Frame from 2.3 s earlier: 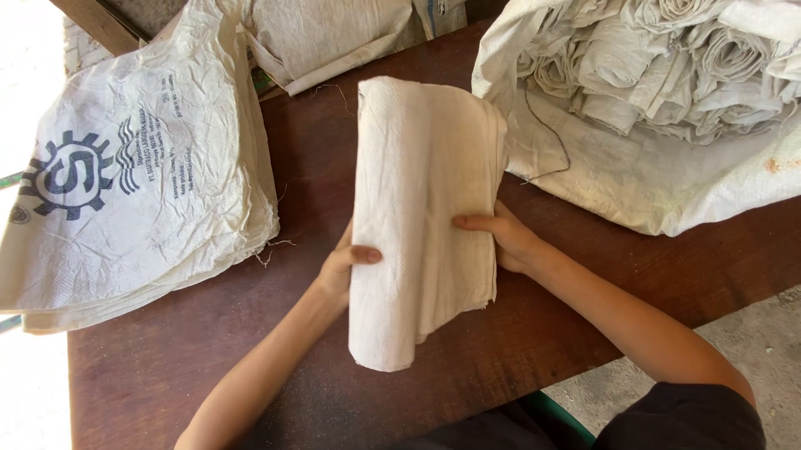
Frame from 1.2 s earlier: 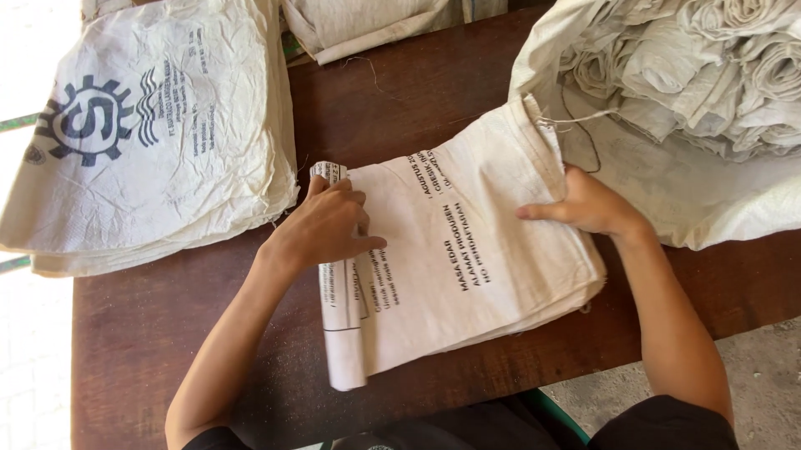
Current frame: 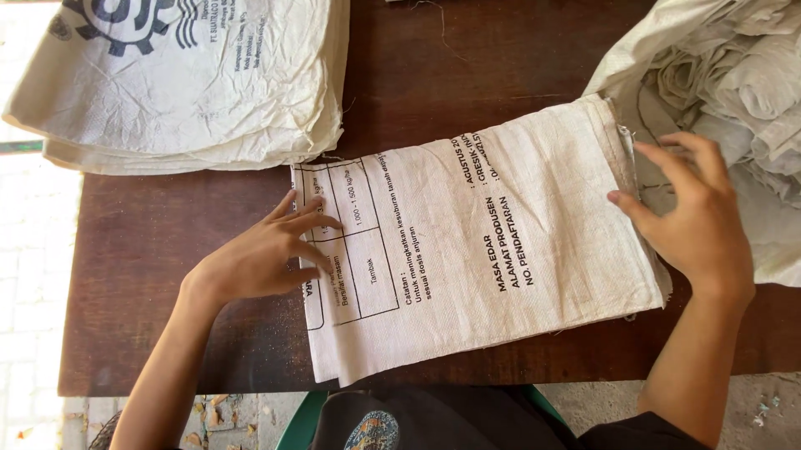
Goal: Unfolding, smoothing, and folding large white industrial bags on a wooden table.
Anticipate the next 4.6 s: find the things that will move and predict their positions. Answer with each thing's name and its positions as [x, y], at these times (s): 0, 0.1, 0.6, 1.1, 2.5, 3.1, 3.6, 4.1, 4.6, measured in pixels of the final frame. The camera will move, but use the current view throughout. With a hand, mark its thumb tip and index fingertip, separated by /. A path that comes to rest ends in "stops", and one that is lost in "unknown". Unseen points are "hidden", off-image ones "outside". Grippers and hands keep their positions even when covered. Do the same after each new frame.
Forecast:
white woven bag with black text banner: [476, 244] [471, 246] [458, 228] [455, 200] [389, 157] [381, 145] [264, 85] [188, 37] [208, 50]
left hand: [317, 276]/[335, 270] [328, 260]/[339, 254] [275, 149]/[272, 144] [288, 164]/[281, 160] [269, 203]/[279, 173] [275, 214]/[281, 158] [67, 101]/[99, 44] outside [241, 35]/outside
right hand: [610, 204]/[637, 150] [622, 202]/[653, 157] [576, 334]/[584, 320] [487, 178]/[486, 133] [487, 117]/[503, 67] [470, 123]/[488, 48] [426, 35]/outside [284, 22]/outside [309, 13]/outside

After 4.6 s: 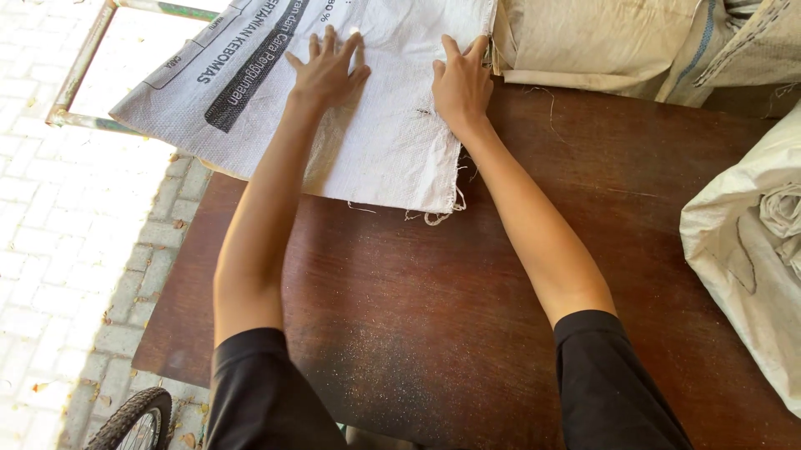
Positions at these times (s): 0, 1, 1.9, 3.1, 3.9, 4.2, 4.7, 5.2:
plain white stained bag: hidden hidden hidden hidden [782, 211] [671, 246] [615, 266] [605, 264]
left hand: [370, 70]/[360, 29] [587, 261]/[591, 250] outside outside [764, 175]/[773, 161] [678, 240]/[691, 203] [615, 262]/[624, 221] [608, 263]/[618, 225]
right hand: [434, 63]/[448, 38] [646, 238]/[646, 229] outside outside [666, 283]/[678, 270] [578, 350]/[597, 339] outside outside

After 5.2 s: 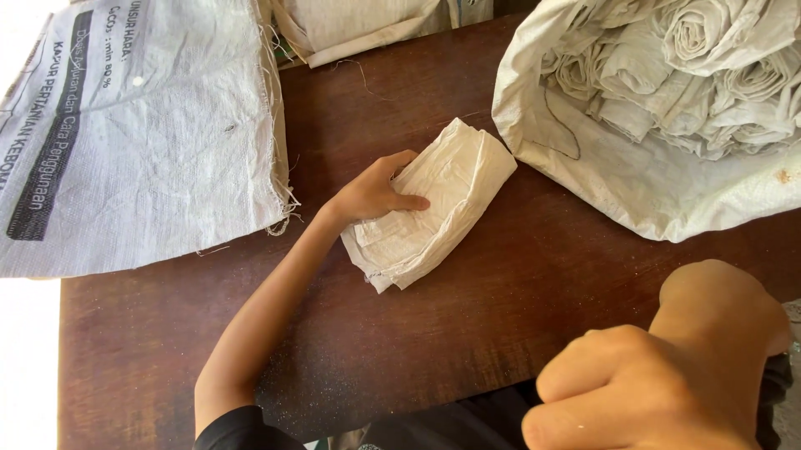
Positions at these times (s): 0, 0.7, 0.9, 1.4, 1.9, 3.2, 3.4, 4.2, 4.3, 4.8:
plain white stained bag: [432, 206] [430, 209] [425, 209] [406, 252] [400, 240] [455, 252] [443, 266] [427, 207] [423, 204] [434, 215]
left hand: [428, 205]/[430, 168] [427, 210]/[425, 170] [424, 210]/[423, 171] [409, 257]/[416, 223] [375, 252]/[380, 230] [352, 240]/[359, 234] [319, 231]/[316, 225] [329, 201]/[293, 195] [332, 204]/[322, 199] [319, 250]/[345, 217]
right hand: [561, 445]/[668, 445] [534, 447]/[634, 419] outside/[608, 418] [400, 247]/[417, 230] [449, 271]/[421, 231] [509, 237]/[530, 226] [539, 169]/[525, 182] [497, 146]/[551, 111] [497, 155]/[533, 121] [508, 203]/[501, 172]

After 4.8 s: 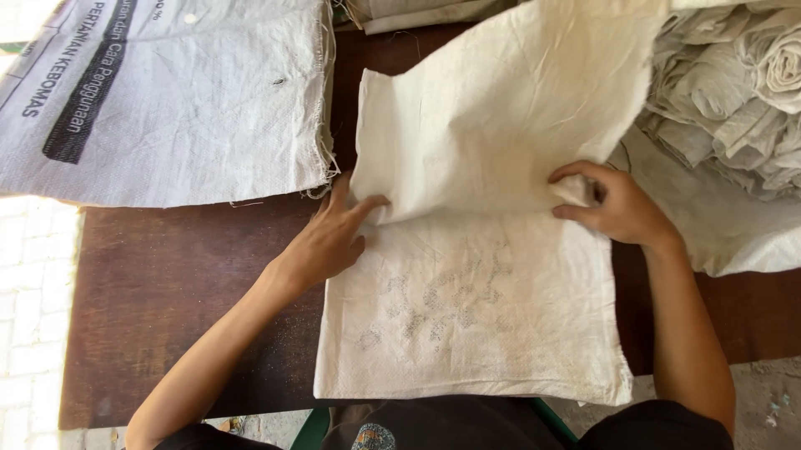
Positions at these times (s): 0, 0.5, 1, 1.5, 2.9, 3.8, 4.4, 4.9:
white woven bag with black text banner: [175, 87] [175, 87] [175, 87] [175, 87] [175, 87] [251, 190] [227, 196] [227, 196]
plain white stained bag: [476, 219] [524, 220] [415, 125] [193, 95] [190, 81] [235, 82] [212, 91] [212, 91]
left hand: [352, 235]/[385, 206] [374, 267]/[376, 221] [227, 114]/[229, 81] unknown
right hand: [553, 219]/[551, 185] [634, 209]/[643, 178] [594, 51]/[604, 5] outside [253, 91]/[251, 49] [321, 58]/[343, 43] [325, 32]/outside [597, 150]/[604, 140]

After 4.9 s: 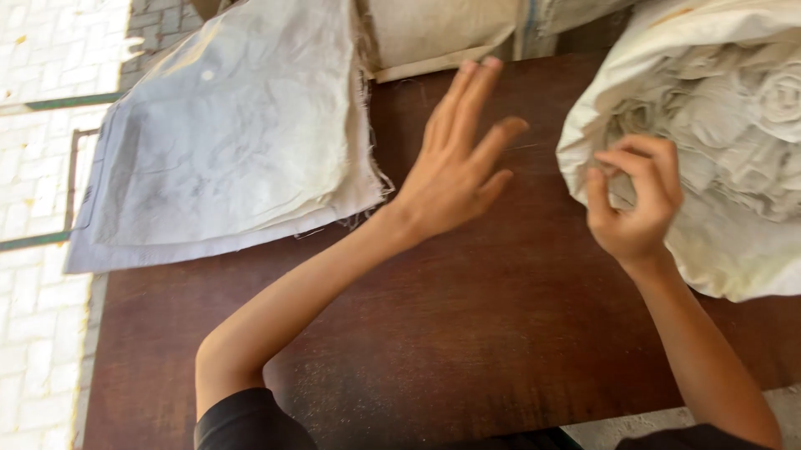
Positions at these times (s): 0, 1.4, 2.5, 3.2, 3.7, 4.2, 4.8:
white bag with gear logo: hidden outside [535, 181] [488, 248] [485, 230] [493, 264] [497, 271]
left hand: [513, 169]/[521, 119] [737, 131]/[733, 113] [447, 247]/[456, 224] [445, 261]/[449, 252] [448, 284]/[461, 251] [446, 327]/[470, 268] [451, 316]/[467, 268]
right hand: [593, 165]/[599, 156] [788, 178]/outside [614, 185]/[601, 149] [511, 261]/[504, 246] [504, 280]/[502, 200] [504, 256]/[496, 226] [503, 237]/[513, 183]

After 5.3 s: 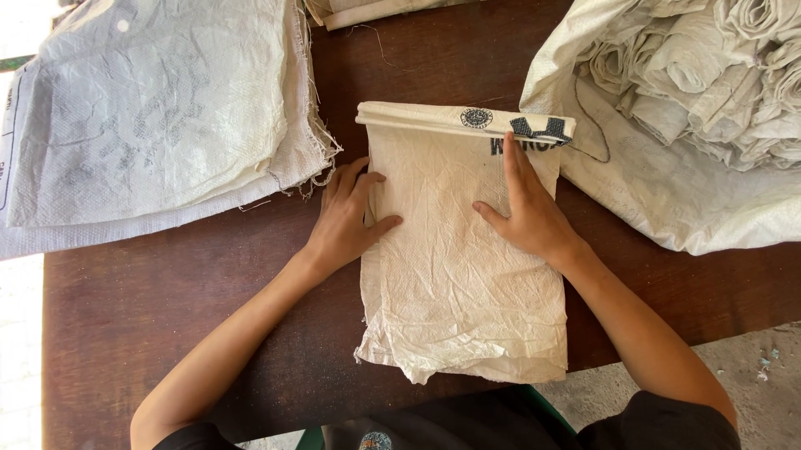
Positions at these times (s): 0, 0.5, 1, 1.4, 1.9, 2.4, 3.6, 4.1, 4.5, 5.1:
white bag with gear logo: [463, 244] [463, 241] [464, 240] [465, 243] [467, 241] [466, 249] [482, 246] [502, 233] [479, 242] [467, 246]
left hand: [399, 225]/[382, 180] [399, 220]/[380, 179] [405, 228]/[397, 176] [425, 241]/[415, 179] [407, 202]/[389, 156] [390, 192]/[376, 142] [397, 210]/[388, 190] [362, 156]/[387, 127] [347, 116]/[359, 89] [435, 366]/[452, 325]
right hand: [471, 208]/[509, 132] [483, 190]/[513, 126] [483, 192]/[519, 122] [487, 191]/[512, 133] [492, 181]/[510, 134] [522, 170]/[524, 161] [571, 177]/[557, 132] [590, 195]/[590, 164] [601, 224]/[587, 181] [504, 144]/[496, 113]

